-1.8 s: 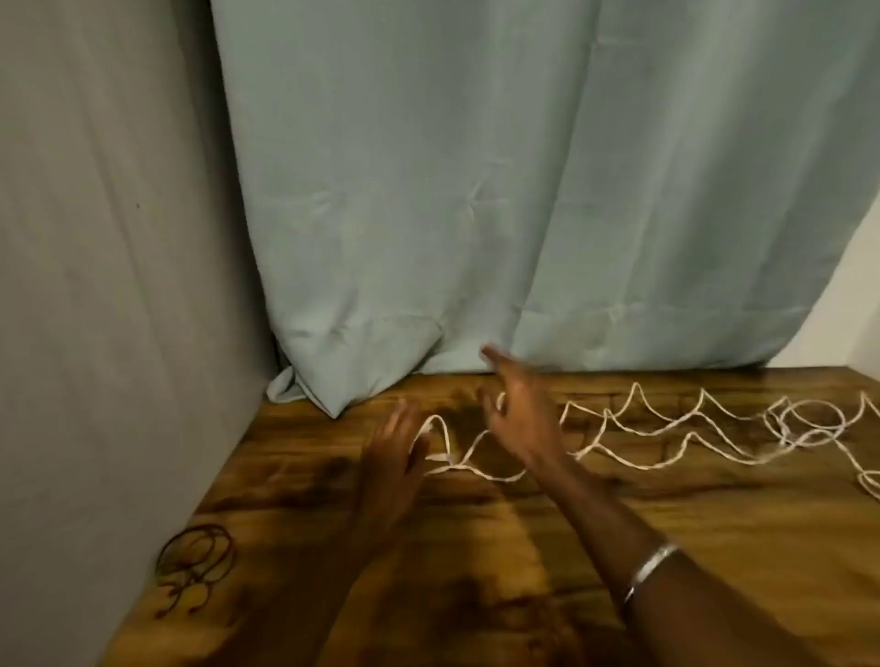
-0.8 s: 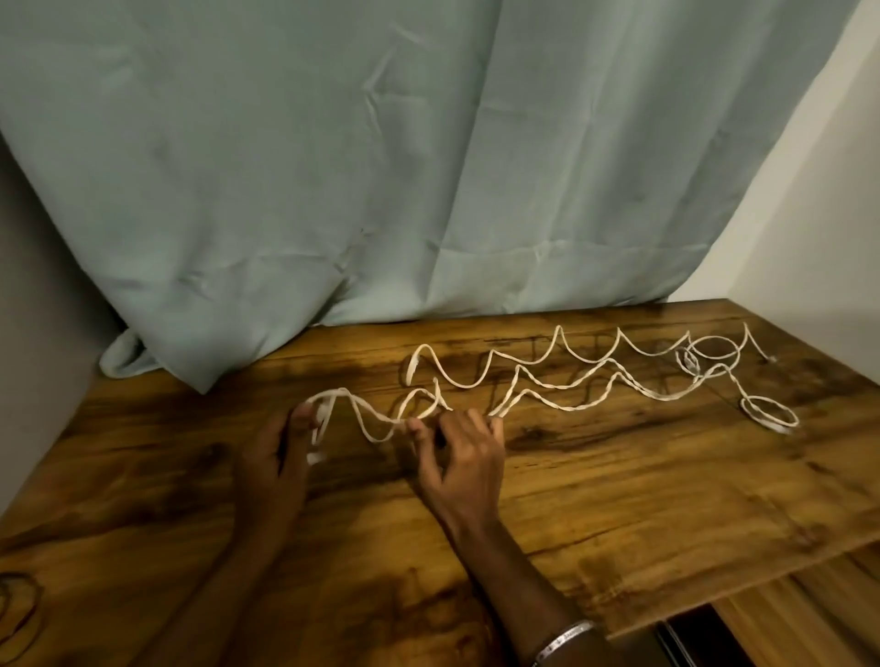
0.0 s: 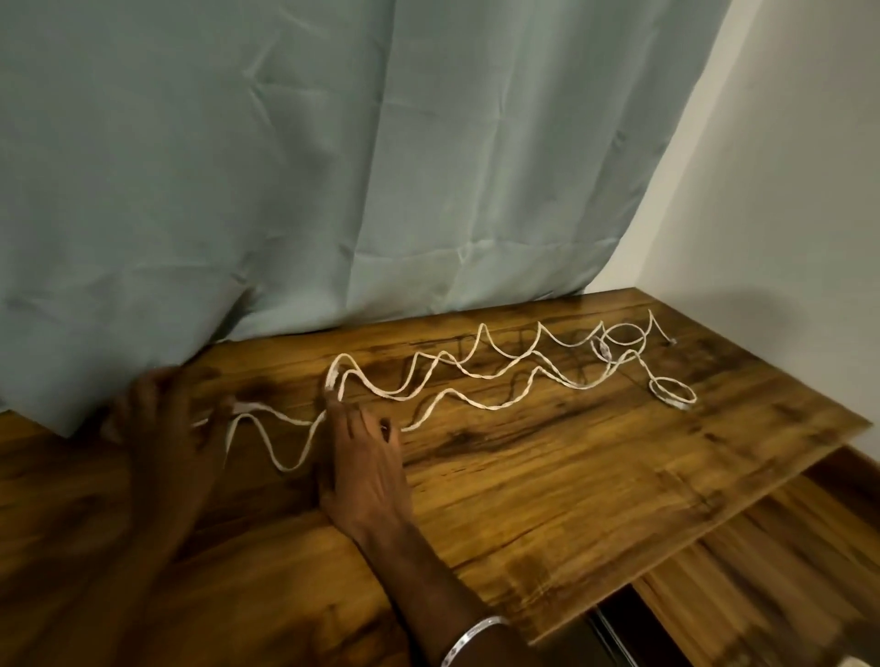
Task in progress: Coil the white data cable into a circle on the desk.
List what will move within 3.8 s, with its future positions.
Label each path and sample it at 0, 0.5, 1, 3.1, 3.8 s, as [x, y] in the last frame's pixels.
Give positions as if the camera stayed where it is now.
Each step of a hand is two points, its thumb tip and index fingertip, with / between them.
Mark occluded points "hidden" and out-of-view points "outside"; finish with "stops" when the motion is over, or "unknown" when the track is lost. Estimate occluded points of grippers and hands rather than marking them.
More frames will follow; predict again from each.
white twisted data cable: [451, 392] [483, 432] [484, 423] [522, 442] [509, 502]
white twisted data cable: [441, 355] [462, 376] stops
left hand: [226, 403]/[202, 385] [274, 467]/[263, 450] [380, 453]/[390, 443] [410, 468]/[405, 462] [212, 433]/[256, 442]
right hand: [320, 466]/[331, 387] [387, 423]/[381, 424] [372, 482]/[367, 453] [584, 397]/[609, 398] [233, 448]/[221, 440]

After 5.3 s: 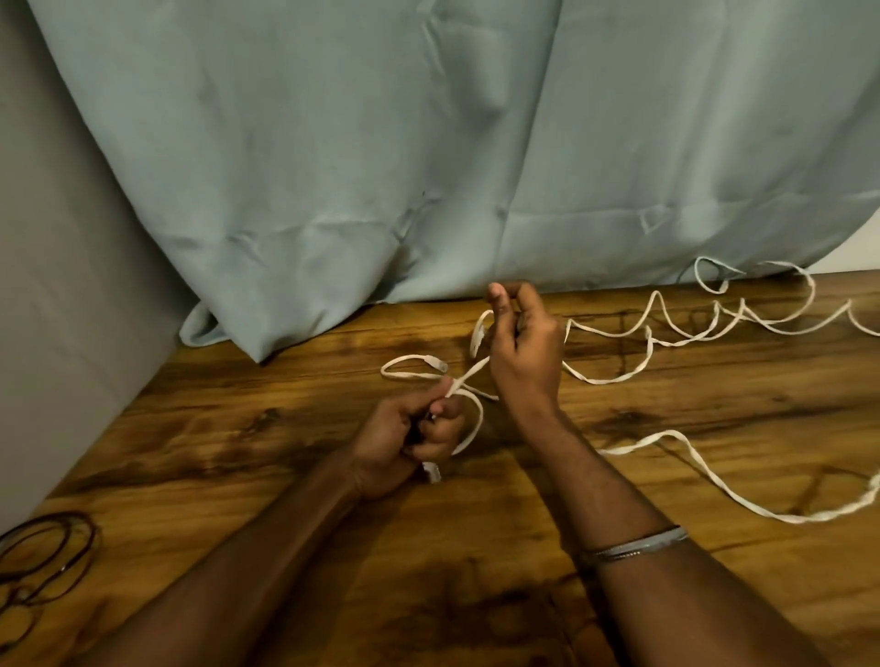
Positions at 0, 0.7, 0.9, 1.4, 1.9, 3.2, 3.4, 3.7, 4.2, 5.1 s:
white twisted data cable: [674, 435] [611, 436] [611, 437] [586, 440] [568, 435] [553, 421] [550, 425] [552, 421] [542, 422] [374, 411]
left hand: [450, 379]/[439, 411] [395, 342]/[415, 352] [394, 339]/[402, 364] [375, 335]/[417, 338] [401, 354]/[416, 384] [401, 352]/[398, 380] [407, 349]/[402, 384] [404, 348]/[405, 377] [403, 350]/[422, 367] [375, 336]/[396, 358]
right hand: [497, 289]/[489, 300] [424, 345]/[405, 361] [425, 353]/[405, 369] [413, 362]/[403, 395] [392, 416]/[378, 399] [425, 362]/[394, 381] [425, 364]/[405, 387] [427, 342]/[412, 364] [431, 348]/[402, 368] [389, 419]/[369, 404]

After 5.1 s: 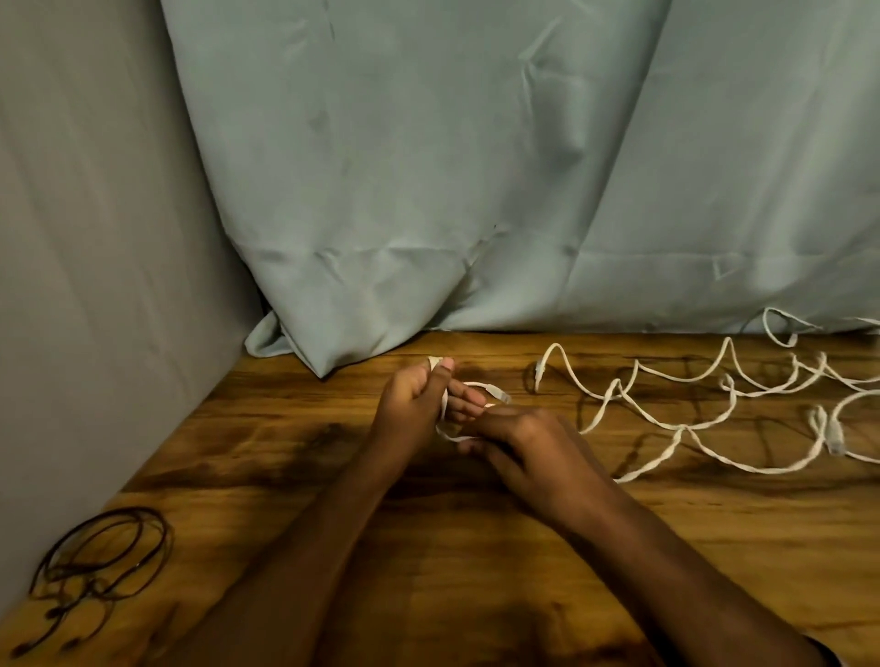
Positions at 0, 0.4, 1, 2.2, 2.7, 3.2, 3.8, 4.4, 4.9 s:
white twisted data cable: [447, 433] [485, 469] [508, 461] [487, 404] [443, 399] [469, 387] [498, 417] [508, 455] [459, 380]
left hand: [450, 358]/[470, 382] [484, 404]/[484, 431] [498, 382]/[499, 427] [459, 358]/[456, 388] [412, 348]/[427, 377] [461, 361]/[480, 404] [491, 387]/[505, 413] [489, 376]/[493, 417] [429, 337]/[471, 341]
right hand: [464, 443]/[444, 425] [475, 418]/[481, 360] [503, 376]/[491, 364] [501, 387]/[480, 371] [481, 444]/[451, 438] [472, 434]/[459, 424] [477, 419]/[492, 407] [499, 386]/[496, 401] [483, 428]/[478, 424]

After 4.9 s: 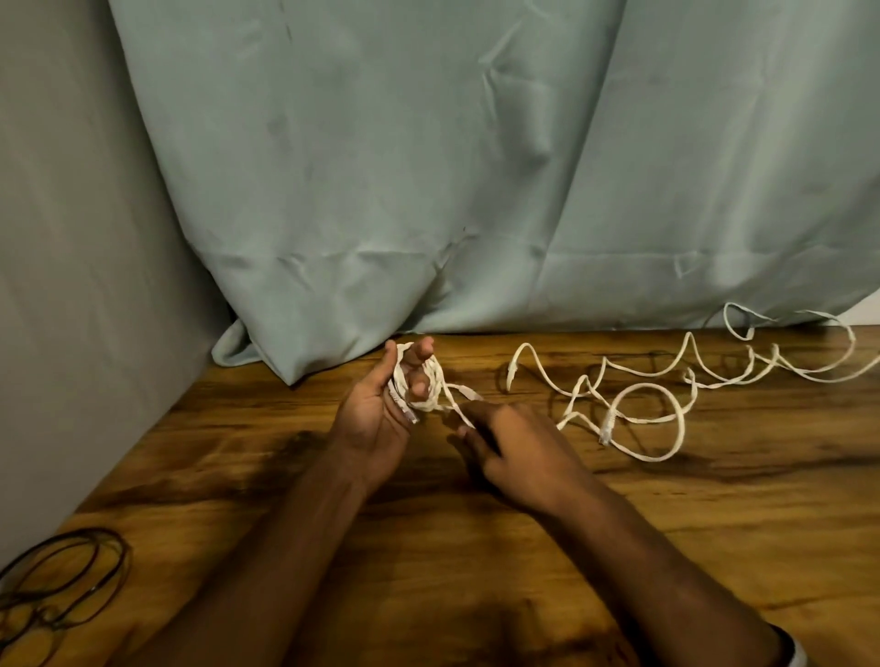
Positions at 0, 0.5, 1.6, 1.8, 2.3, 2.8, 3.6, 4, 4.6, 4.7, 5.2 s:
white twisted data cable: [429, 382] [435, 383] [446, 438] [451, 441] [453, 427] [446, 422] [447, 411] [441, 396] [377, 374] [371, 376] [443, 409]
left hand: [398, 340]/[440, 343] [452, 378]/[459, 407] [458, 368]/[468, 425] [466, 377]/[476, 425] [454, 366]/[442, 416] [447, 375]/[441, 414] [447, 365]/[451, 410] [419, 343]/[481, 380] [361, 334]/[404, 337] [359, 334]/[396, 339] [449, 388]/[445, 430]
right hand: [454, 430]/[450, 426] [432, 453]/[429, 427] [456, 392]/[451, 376] [465, 389]/[462, 374] [473, 382]/[463, 392] [444, 407]/[429, 391] [459, 387]/[439, 386] [453, 407]/[442, 374] [433, 439]/[411, 429] [437, 451]/[406, 434] [441, 424]/[435, 409]

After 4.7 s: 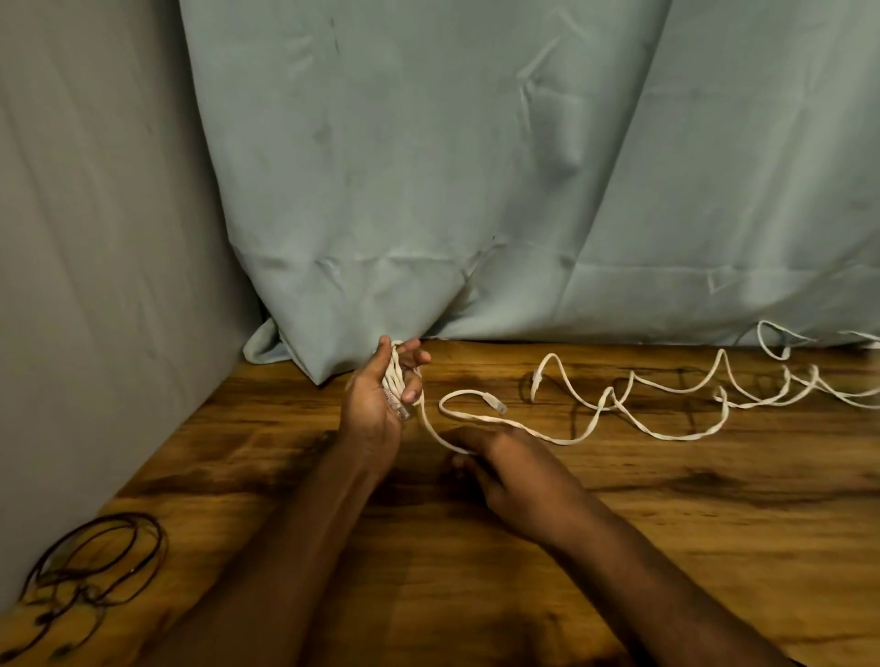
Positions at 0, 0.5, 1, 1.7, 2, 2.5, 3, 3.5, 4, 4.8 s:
white twisted data cable: [399, 380] [470, 416] [480, 441] [456, 416] [458, 411] [456, 410] [448, 407] [466, 411] [479, 417] [403, 432]
left hand: [388, 338]/[424, 344] [476, 395]/[471, 437] [491, 387]/[494, 431] [452, 357]/[459, 397] [452, 361]/[468, 403] [427, 360]/[458, 395] [371, 354]/[436, 393] [416, 357]/[460, 403] [458, 384]/[457, 400] [375, 408]/[381, 420]
right hand: [462, 457]/[431, 439] [468, 430]/[462, 416] [507, 390]/[497, 387] [489, 402]/[485, 397] [493, 405]/[499, 396] [495, 402]/[502, 397] [465, 404]/[442, 407] [482, 401]/[463, 402] [493, 404]/[478, 411] [415, 415]/[398, 446]

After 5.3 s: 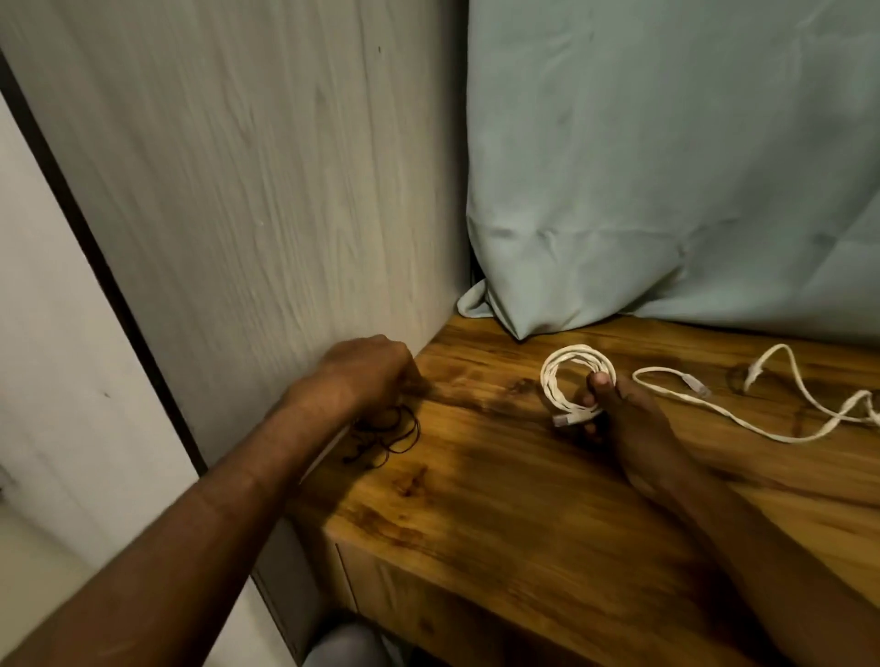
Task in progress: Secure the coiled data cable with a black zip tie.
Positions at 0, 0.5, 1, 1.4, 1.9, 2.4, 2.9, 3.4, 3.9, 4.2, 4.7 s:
white twisted data cable: [576, 382] [582, 380] [662, 333] [631, 333] [627, 342] [653, 358] [679, 354] [690, 363] [671, 366] [666, 365] [655, 366]
black zip tie: [407, 443] [477, 415] [651, 361] [619, 371] [629, 370] [654, 358] [641, 398] [651, 371] [642, 329] [634, 361] [637, 371]
left hand: [408, 391]/[428, 378] [464, 386]/[470, 383] [654, 359]/[653, 351] [634, 340]/[604, 324] [635, 347]/[601, 336] [656, 356]/[619, 338] [669, 374]/[676, 369] [652, 349]/[675, 346] [605, 299]/[627, 309] [621, 312]/[628, 345] [639, 321]/[637, 356]
right hand: [595, 368]/[581, 396] [601, 369]/[589, 389] [675, 342]/[670, 354] [637, 349]/[637, 354] [641, 351]/[652, 313] [673, 341]/[666, 317] [700, 341]/[691, 315] [707, 345]/[702, 319] [690, 340]/[685, 318] [683, 342]/[679, 315] [665, 344]/[656, 320]

